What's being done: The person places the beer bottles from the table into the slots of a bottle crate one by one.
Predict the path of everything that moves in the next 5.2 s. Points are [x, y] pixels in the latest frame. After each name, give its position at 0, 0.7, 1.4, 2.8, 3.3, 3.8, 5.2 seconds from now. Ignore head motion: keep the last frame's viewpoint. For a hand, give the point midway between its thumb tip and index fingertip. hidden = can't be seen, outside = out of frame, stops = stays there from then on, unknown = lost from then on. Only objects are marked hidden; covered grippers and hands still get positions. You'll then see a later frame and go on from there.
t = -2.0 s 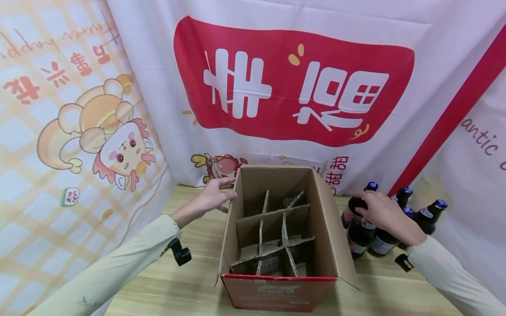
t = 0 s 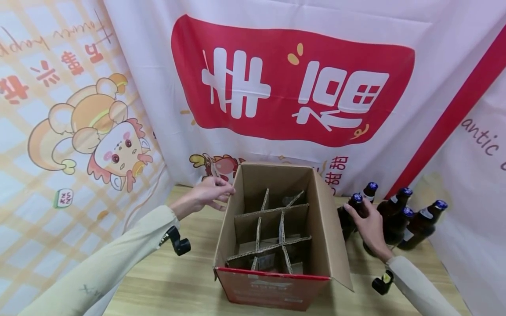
brown beer bottle with blue cap: [348, 219] [347, 219] [349, 215] [339, 162] [305, 163] [272, 171] [250, 196]
right hand: [344, 201] [343, 202] [344, 198] [347, 126] [308, 126] [273, 138] [247, 184]

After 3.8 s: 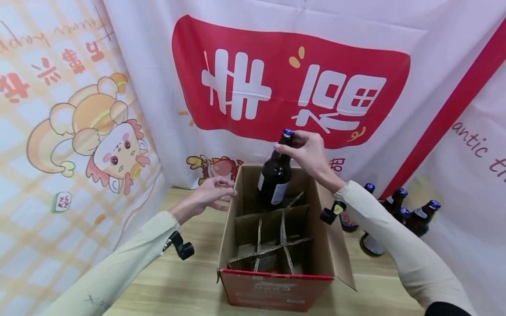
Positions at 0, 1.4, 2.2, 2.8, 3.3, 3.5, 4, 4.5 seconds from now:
brown beer bottle with blue cap: [275, 174] [252, 198] [252, 203] stops
right hand: [275, 140] [247, 186] [245, 198] [261, 180] [288, 166] [301, 163] [328, 166] [352, 174]

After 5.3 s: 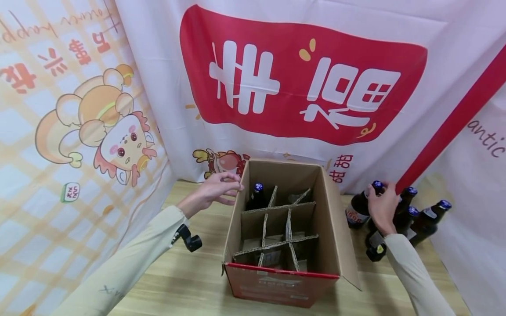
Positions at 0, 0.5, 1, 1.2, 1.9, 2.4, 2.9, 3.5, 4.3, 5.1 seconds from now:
brown beer bottle with blue cap: [361, 207] [360, 206] [358, 208] [357, 207] [361, 203] [365, 190] [362, 174] [339, 168] [298, 170] [285, 178]
right hand: [372, 182] [366, 185] [362, 189] [360, 187] [369, 172] [376, 152] [377, 130] [355, 119] [300, 131] [274, 144]

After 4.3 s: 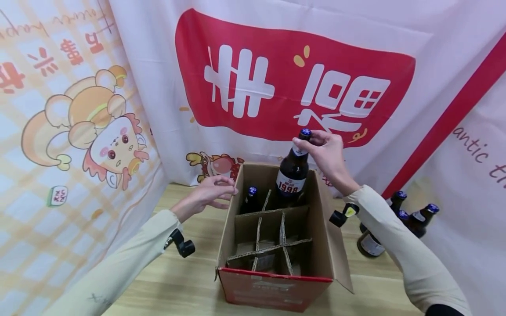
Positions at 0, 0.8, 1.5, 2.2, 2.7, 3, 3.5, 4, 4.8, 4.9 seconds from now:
brown beer bottle with blue cap: [293, 172] [280, 180] [279, 198] stops
right hand: [294, 135] [269, 148] [275, 192] [276, 184] [287, 174] [298, 171] [318, 168] [343, 179] [390, 215] [387, 216]

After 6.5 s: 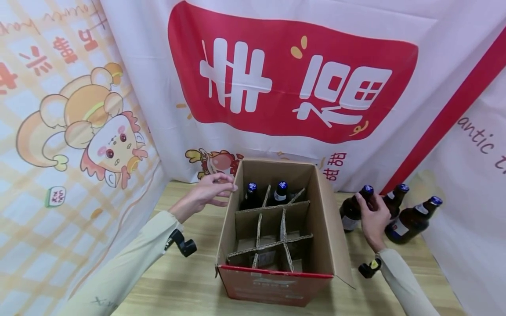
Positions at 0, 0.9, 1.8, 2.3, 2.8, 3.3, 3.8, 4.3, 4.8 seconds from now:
brown beer bottle with blue cap: [353, 210] [357, 209] [364, 183] [356, 169] [322, 172] [280, 194] [262, 200] [250, 206] [247, 212]
right hand: [357, 192] [363, 187] [374, 149] [375, 126] [331, 125] [281, 150] [259, 161] [244, 168] [237, 172]

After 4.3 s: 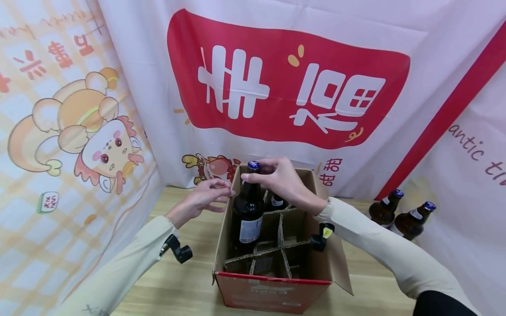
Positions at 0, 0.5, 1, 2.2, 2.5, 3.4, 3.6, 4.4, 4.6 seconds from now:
brown beer bottle with blue cap: [248, 212] [244, 217] [243, 229] [240, 239] stops
right hand: [242, 173] [235, 178] [237, 206] [241, 220] [249, 210] [279, 182] [288, 179] [331, 165] [348, 162]

